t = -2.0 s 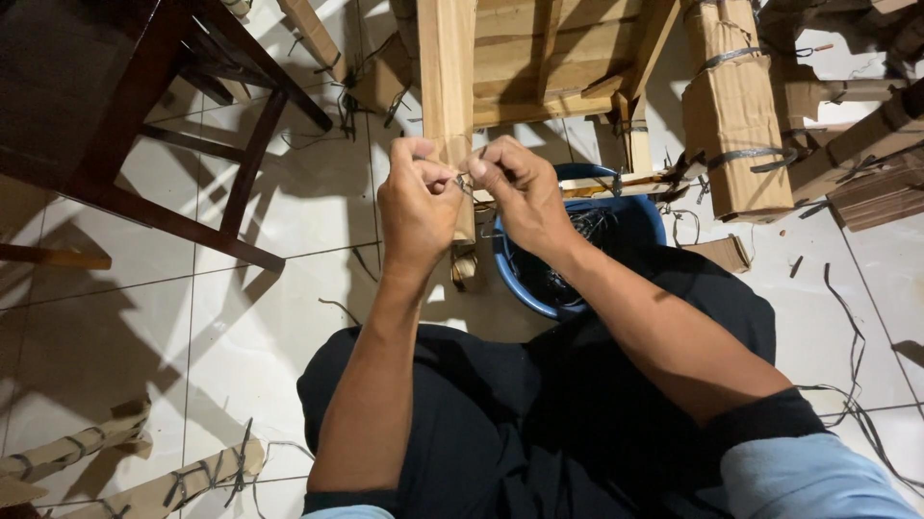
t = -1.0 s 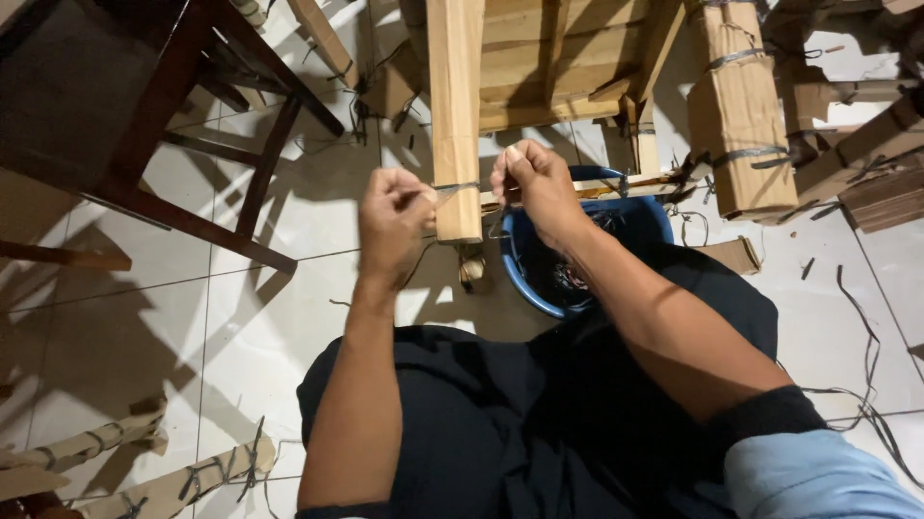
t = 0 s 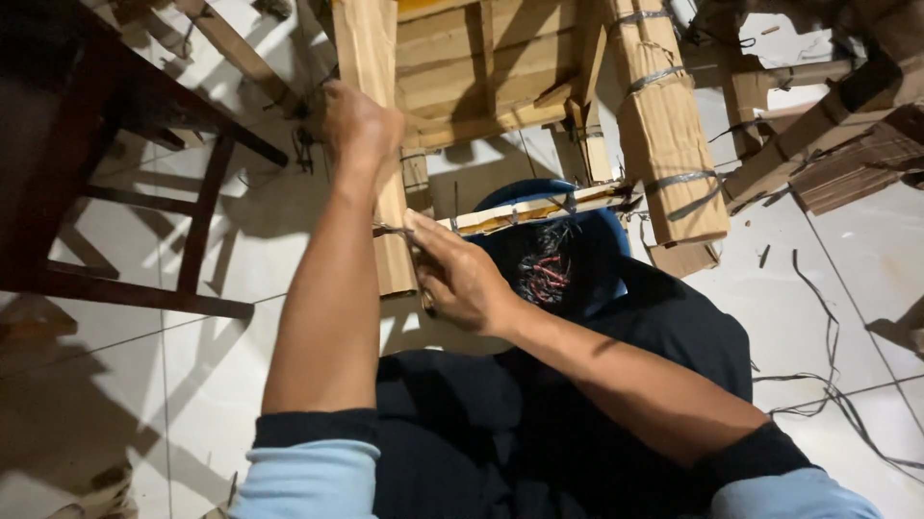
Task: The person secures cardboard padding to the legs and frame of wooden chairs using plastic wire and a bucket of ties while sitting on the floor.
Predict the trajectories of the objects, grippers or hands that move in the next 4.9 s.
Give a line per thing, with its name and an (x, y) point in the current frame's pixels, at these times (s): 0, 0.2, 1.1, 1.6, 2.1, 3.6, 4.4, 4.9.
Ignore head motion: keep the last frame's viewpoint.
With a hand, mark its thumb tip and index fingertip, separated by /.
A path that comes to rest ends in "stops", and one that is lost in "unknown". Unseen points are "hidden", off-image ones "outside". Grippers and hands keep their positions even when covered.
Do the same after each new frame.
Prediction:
blue plastic bucket of ties: (549, 252) (549, 252) (538, 261) (539, 259) (542, 286) stops
left hand: (393, 119)/(327, 81) (380, 109)/(325, 62) (400, 133)/(381, 116) (414, 166)/(397, 154) (357, 245)/(343, 239) (395, 149)/(380, 159) (403, 142)/(362, 118) (404, 143)/(349, 119)
right hand: (432, 270)/(406, 220) (434, 279)/(408, 228) (511, 323)/(502, 327) (518, 352)/(524, 327) (519, 326)/(527, 330) (551, 248)/(556, 253) (558, 265)/(548, 241) (557, 258)/(557, 257)

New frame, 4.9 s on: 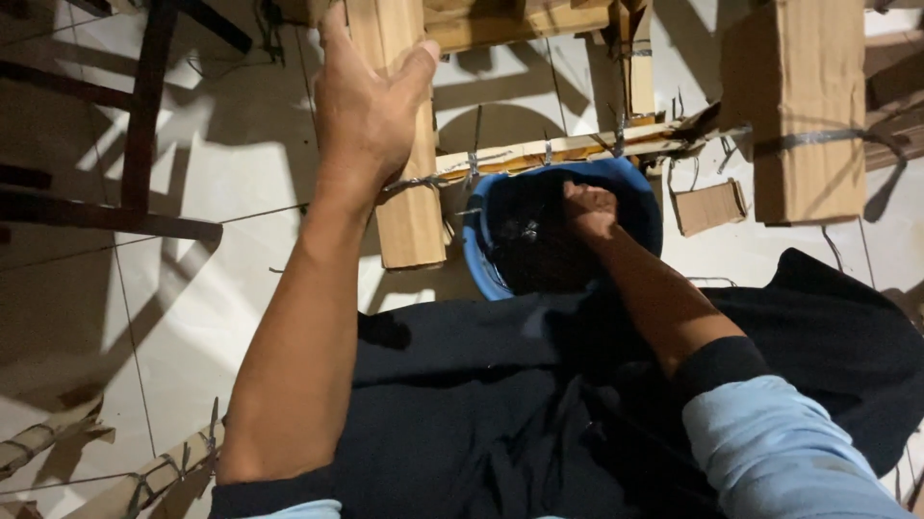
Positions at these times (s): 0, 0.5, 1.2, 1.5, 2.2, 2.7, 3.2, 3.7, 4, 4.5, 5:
dark plastic tie: hidden hidden (604, 203) (603, 213) (610, 217) (613, 185) (588, 179) (504, 28) (429, 36) (356, 8) outside
left hand: (431, 46)/outside (428, 46)/outside (429, 46)/(352, 8) (426, 52)/(348, 14) (429, 49)/(344, 12) (431, 49)/(343, 9) (433, 45)/(341, 11) (411, 37)/(375, 40) (344, 10)/(385, 46) (395, 49)/(409, 58) outside/(330, 6)
right hand: (572, 198)/(572, 197) (566, 217)/(566, 213) (632, 220)/(626, 208) (639, 237)/(624, 204) (643, 244)/(608, 209) (613, 206)/(595, 198) (613, 168)/(578, 173) (514, 62)/(493, 57) (424, 44)/(408, 26) (405, 72)/(405, 85) (412, 17)/(429, 49)

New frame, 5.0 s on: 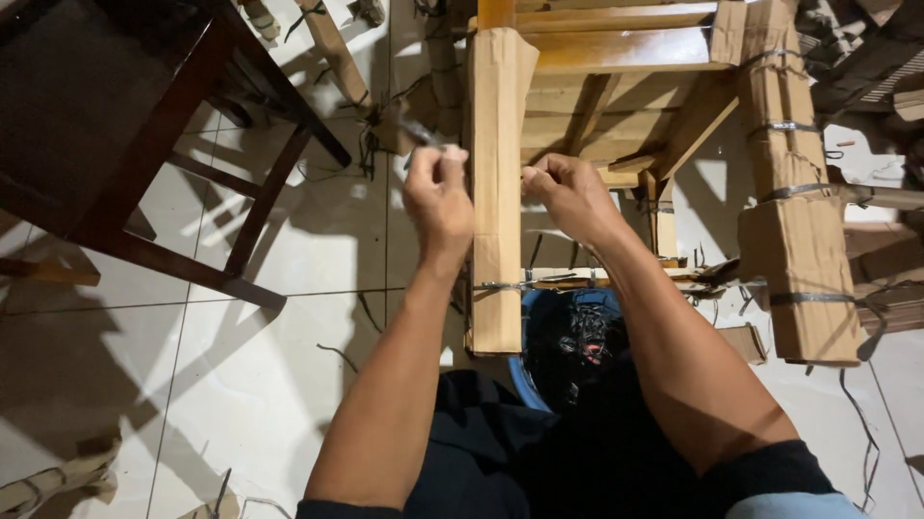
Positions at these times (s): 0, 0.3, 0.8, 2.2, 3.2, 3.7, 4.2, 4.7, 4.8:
dark plastic tie: (430, 140) (491, 140) (510, 144) (487, 137) (499, 161) (497, 162) (492, 161) (498, 164) (497, 168)
left hand: (453, 151)/(459, 160) (490, 150)/(488, 154) (506, 154)/(510, 151) (483, 148)/(471, 119) (499, 178)/(490, 174) (469, 175)/(468, 179) (463, 152)/(464, 153) (451, 133)/(456, 146) (464, 126)/(466, 140)
right hand: (519, 175)/(524, 195) (507, 166)/(523, 188) (525, 160)/(529, 181) (504, 164)/(496, 145) (498, 161)/(501, 178) (521, 153)/(540, 169) (536, 128)/(532, 159) (551, 120)/(546, 147) (550, 123)/(544, 151)

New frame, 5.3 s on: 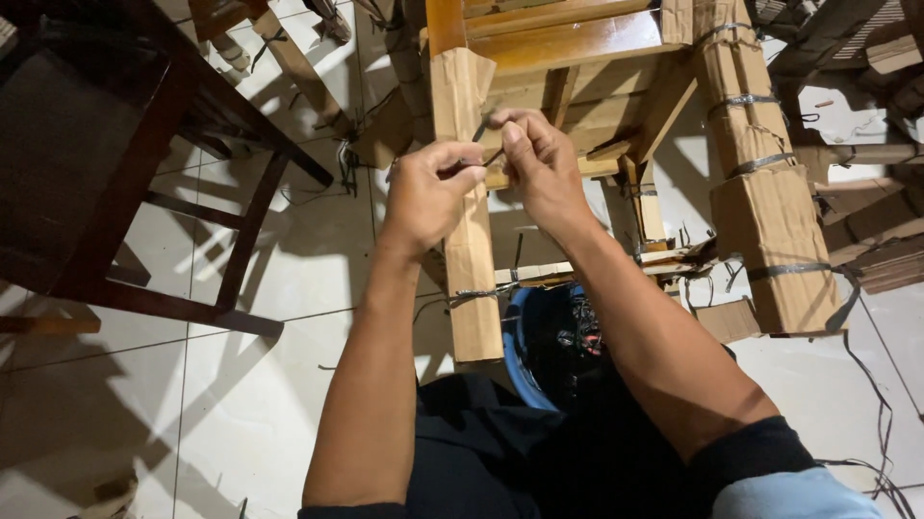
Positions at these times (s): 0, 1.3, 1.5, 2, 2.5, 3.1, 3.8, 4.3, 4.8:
dark plastic tie: (479, 161) (474, 166) (469, 160) (459, 161) (444, 176) (431, 178) (462, 169) (458, 167) (454, 169)
left hand: (483, 172)/(483, 149) (468, 153)/(465, 148) (466, 154)/(462, 149) (447, 151)/(433, 132) (431, 157)/(430, 158) (429, 179)/(432, 186) (406, 144)/(420, 159) (420, 143)/(430, 133) (433, 144)/(424, 142)
right hand: (506, 125)/(504, 161) (494, 171)/(500, 182) (476, 172)/(479, 161) (464, 161)/(475, 171) (461, 139)/(454, 161) (424, 159)/(420, 171) (501, 112)/(487, 142) (491, 112)/(474, 138) (470, 130)/(467, 145)

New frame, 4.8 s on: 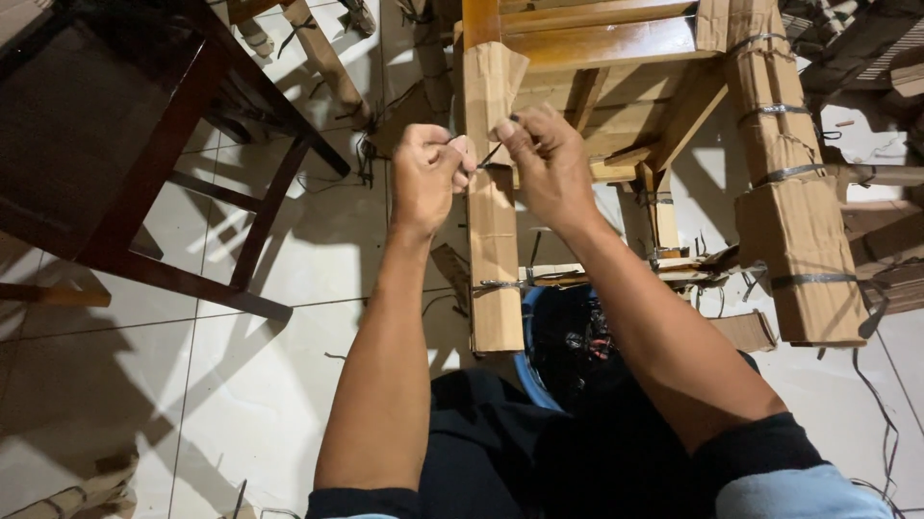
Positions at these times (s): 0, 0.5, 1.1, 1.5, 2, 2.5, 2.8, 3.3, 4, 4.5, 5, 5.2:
dark plastic tie: (484, 163) (491, 155) (484, 153) (489, 150) (477, 146) (469, 149) (471, 162) (469, 159) (476, 160) (480, 157) (486, 166) (487, 167)
left hand: (464, 138)/(454, 135) (495, 158)/(496, 155) (474, 147)/(479, 148) (483, 164)/(484, 154) (474, 156)/(479, 157) (469, 172)/(474, 159) (461, 170)/(443, 142) (459, 164)/(444, 137) (475, 169)/(470, 160) (474, 167)/(474, 164) (465, 175)/(462, 181) (463, 177)/(462, 186)
right hand: (505, 124)/(500, 139) (487, 122)/(484, 139) (487, 150)/(490, 150) (488, 146)/(496, 150) (489, 148)/(489, 148) (480, 168)/(478, 160) (480, 174)/(484, 169) (484, 168)/(487, 159) (482, 163)/(487, 164) (486, 162)/(489, 166) (504, 153)/(513, 166) (509, 156)/(517, 168)

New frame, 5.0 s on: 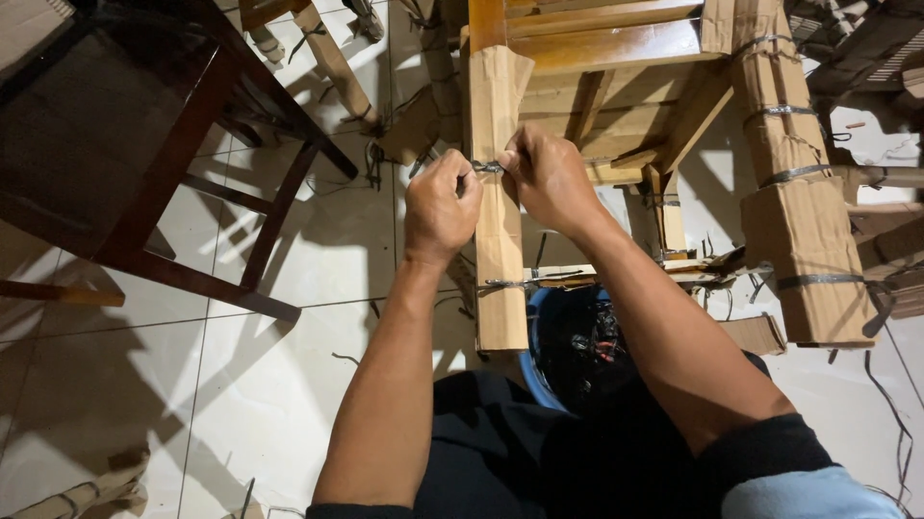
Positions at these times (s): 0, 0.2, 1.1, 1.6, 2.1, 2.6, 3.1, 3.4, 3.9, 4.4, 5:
dark plastic tie: (488, 167) (489, 168) (504, 180) stops
dark plastic tie: hidden hidden hidden hidden hidden hidden hidden hidden hidden (627, 336) (666, 290)
left hand: (468, 175)/(465, 182) (466, 178)/(464, 186) (471, 185)/(466, 194) (536, 228)/(454, 202) (547, 251)/(516, 232) (533, 252)/(495, 235) (544, 243)/(508, 224) (543, 241)/(515, 228) (560, 243)/(514, 225) (552, 247)/(505, 229) (670, 308)/(676, 236)
right hand: (506, 154)/(515, 167) (511, 157)/(519, 169) (556, 167)/(564, 159) (750, 192)/(790, 143) (788, 224)/(784, 204) (579, 399)/(570, 376) (577, 340)/(587, 313) (565, 347)/(570, 345) (585, 301)/(584, 304) (634, 310)/(638, 315) (692, 280)/(679, 278)

